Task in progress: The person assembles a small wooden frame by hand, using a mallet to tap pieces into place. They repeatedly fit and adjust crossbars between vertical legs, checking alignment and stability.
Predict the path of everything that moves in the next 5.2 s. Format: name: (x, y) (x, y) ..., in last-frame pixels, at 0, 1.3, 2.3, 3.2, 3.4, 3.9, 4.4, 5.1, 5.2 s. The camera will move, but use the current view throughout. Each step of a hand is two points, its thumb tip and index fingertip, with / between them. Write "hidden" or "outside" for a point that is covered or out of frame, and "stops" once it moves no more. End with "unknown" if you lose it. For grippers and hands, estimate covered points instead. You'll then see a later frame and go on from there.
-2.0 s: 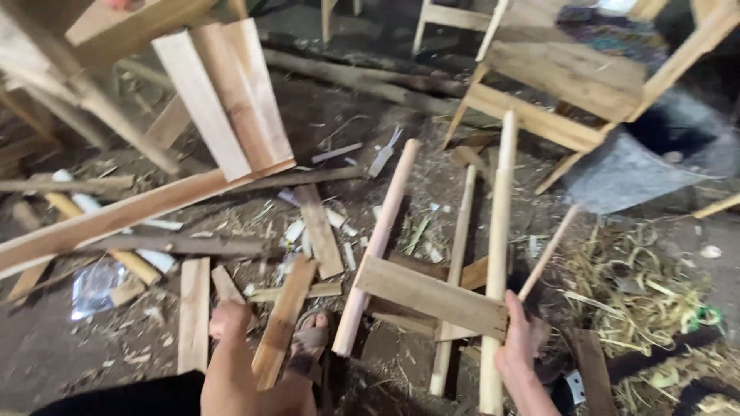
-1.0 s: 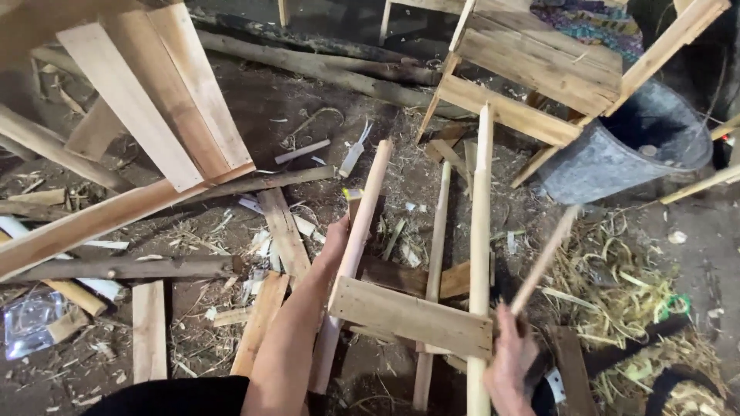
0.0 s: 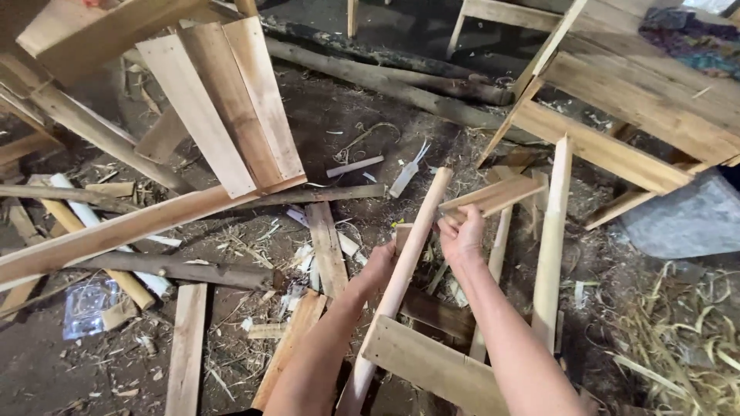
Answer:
short reddish-brown plank: (491, 196) (498, 208) (480, 302) (494, 321) (494, 319) (494, 316) (489, 312) stops
left hand: (406, 259)/(404, 258) (407, 260)/(409, 237) (413, 274)/(407, 259) (407, 282)/(399, 271) (410, 283)/(402, 272) (413, 283)/(405, 273) (398, 252)/(399, 258) (401, 259)/(401, 267) (401, 259)/(402, 267)
right hand: (458, 204)/(464, 202) (460, 210)/(471, 225) (527, 323)/(534, 305) (541, 360)/(564, 318) (537, 360)/(562, 337) (521, 362)/(548, 338) (537, 359)/(562, 312) (538, 353)/(554, 309) (536, 353)/(554, 309)

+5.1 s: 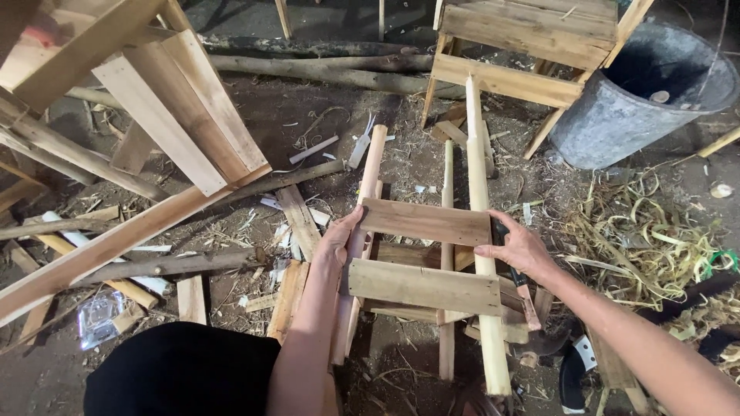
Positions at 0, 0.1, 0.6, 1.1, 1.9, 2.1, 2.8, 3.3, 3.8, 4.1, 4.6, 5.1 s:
left hand: (359, 207)/(364, 217) (359, 207)/(364, 217) (353, 209)/(361, 220) (350, 210)/(357, 223) (338, 225)/(351, 225) (328, 243)/(338, 241) (346, 253)/(347, 242) (345, 261)/(342, 257) (360, 266)/(346, 251) (368, 265)/(356, 254) (364, 268)/(359, 260) (347, 268)/(360, 261)
right hand: (475, 251)/(487, 216) (474, 251)/(487, 216) (477, 250)/(496, 223) (475, 256)/(491, 249) (478, 251)/(497, 245) (480, 252)/(497, 245) (526, 234)/(521, 237) (547, 249)/(535, 244) (518, 339)/(499, 325) (464, 326)/(474, 332) (463, 331)/(473, 333) (474, 336)/(477, 332)

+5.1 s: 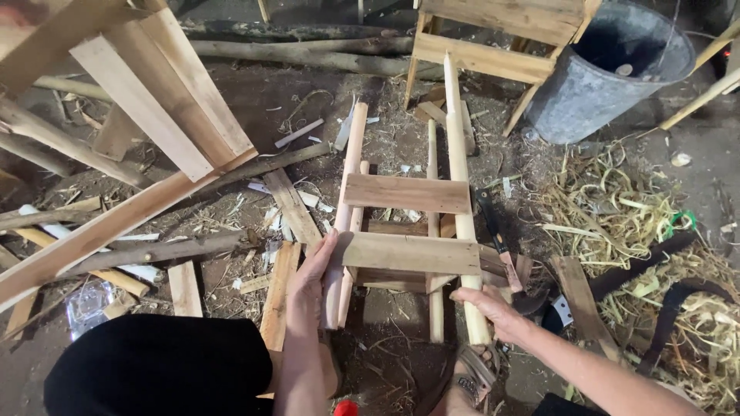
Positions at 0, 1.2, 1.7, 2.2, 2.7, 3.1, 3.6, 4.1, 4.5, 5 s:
longer pale plank: (185, 294) (185, 294) (185, 294) (185, 294) (185, 294) (185, 294) (185, 294) (185, 294) (173, 336) (174, 325)
left hand: (330, 243)/(343, 237) (344, 238)/(332, 217) (345, 242)/(333, 219) (336, 244)/(326, 219) (342, 235)/(332, 211) (343, 236)/(332, 206) (316, 227)/(315, 216) (228, 290)/(225, 288) (214, 341)/(178, 348) (200, 345)/(176, 350)
right hand: (455, 300)/(459, 298) (584, 248)/(582, 246) (638, 232)/(638, 223) (625, 362)/(618, 361) (580, 337)/(578, 335) (594, 250)/(579, 243) (504, 241)/(494, 235) (503, 224)/(503, 216) (490, 219)/(486, 212) (498, 224)/(492, 217)

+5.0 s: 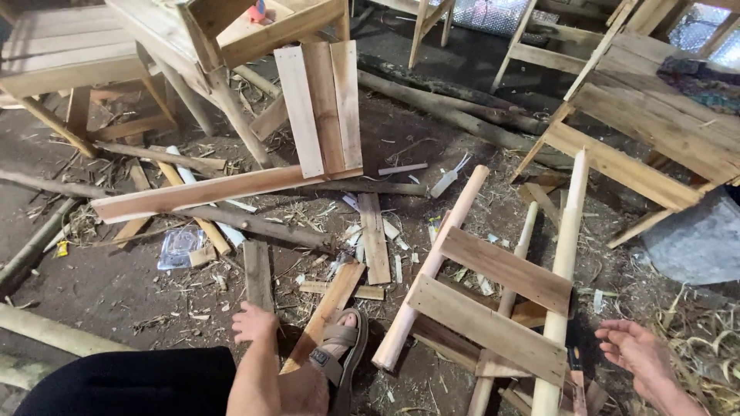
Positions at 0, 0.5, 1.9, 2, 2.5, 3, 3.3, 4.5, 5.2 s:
short reddish-brown plank: (506, 270) (506, 270) (506, 270) (506, 270) (524, 269) (371, 256) (366, 253) stops
longer pale plank: (259, 287) (293, 269) (541, 263) (550, 261) (616, 256) (546, 276) (542, 276) stops
left hand: (270, 314)/(250, 309) (305, 302)/(303, 294) (452, 215)/(451, 216) (459, 210)/(457, 212) (488, 260)/(514, 240) (424, 225)/(415, 218) (460, 236)/(458, 225) (450, 234)/(449, 224) (447, 232)/(447, 225)
right hand: (609, 336)/(603, 326) (619, 326)/(611, 313) (655, 292)/(651, 292) (666, 293)/(661, 291) (729, 318)/(722, 312) (646, 320)/(638, 319) (632, 315)/(623, 316) (624, 306)/(618, 308) (628, 299)/(621, 307)

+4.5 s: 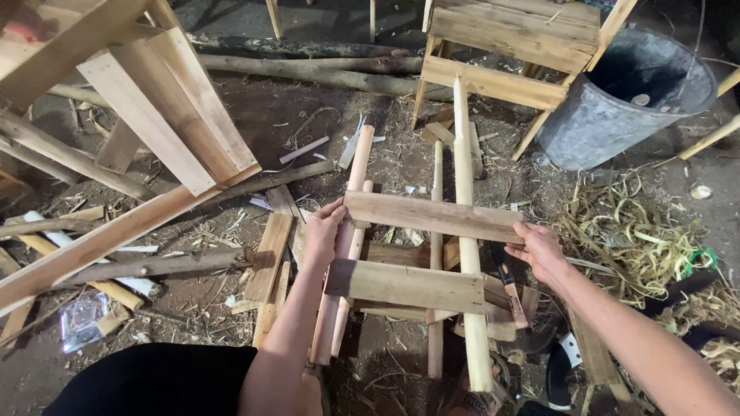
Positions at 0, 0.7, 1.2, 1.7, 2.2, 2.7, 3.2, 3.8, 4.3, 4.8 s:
longer pale plank: (435, 217) (435, 216) (499, 158) (537, 227) (530, 219) (494, 206) (501, 145) (461, 181) (433, 222) (515, 256)
left hand: (344, 208)/(342, 198) (344, 206)/(343, 199) (321, 260)/(325, 251) (355, 321)/(340, 285) (353, 322)/(341, 284) (356, 311)/(339, 281) (310, 236)/(313, 240) (326, 210)/(328, 203) (330, 223)/(337, 220) (340, 231)/(338, 226)
right hand: (519, 219)/(516, 222) (517, 212)/(516, 221) (569, 212)/(562, 210) (535, 309)/(525, 305) (532, 303)/(519, 294) (560, 269)/(549, 264) (552, 225)/(536, 226) (551, 217)/(543, 212) (531, 241)/(528, 241) (552, 305)/(534, 306)

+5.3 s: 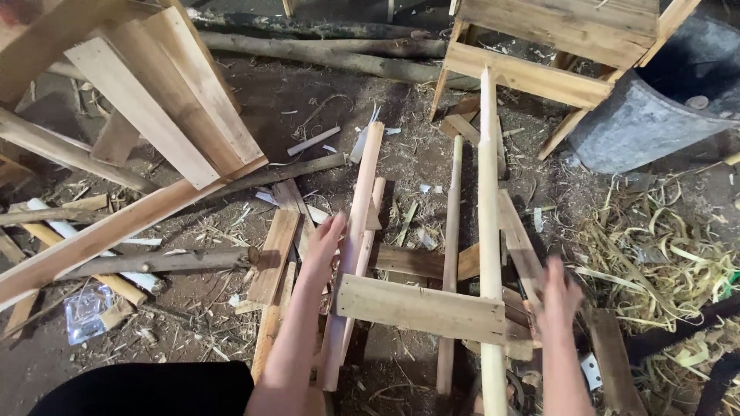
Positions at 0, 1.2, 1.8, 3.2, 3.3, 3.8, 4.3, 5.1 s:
wooden chair frame with round legs: (421, 289) (414, 279) (406, 245) (405, 233) (408, 238) (408, 246) (402, 246) (402, 243)
left hand: (343, 214)/(347, 219) (351, 204)/(333, 170) (356, 264)/(341, 253) (370, 312)/(354, 280) (374, 317)/(355, 281) (376, 299)/(361, 273) (362, 278)/(358, 282) (370, 285)/(352, 267)
right hand: (550, 265)/(550, 267) (505, 223)/(529, 227) (473, 253)/(498, 243) (490, 259)/(483, 253) (493, 257)/(492, 252) (526, 236)/(507, 246) (515, 243)/(492, 239) (525, 260)/(510, 255)

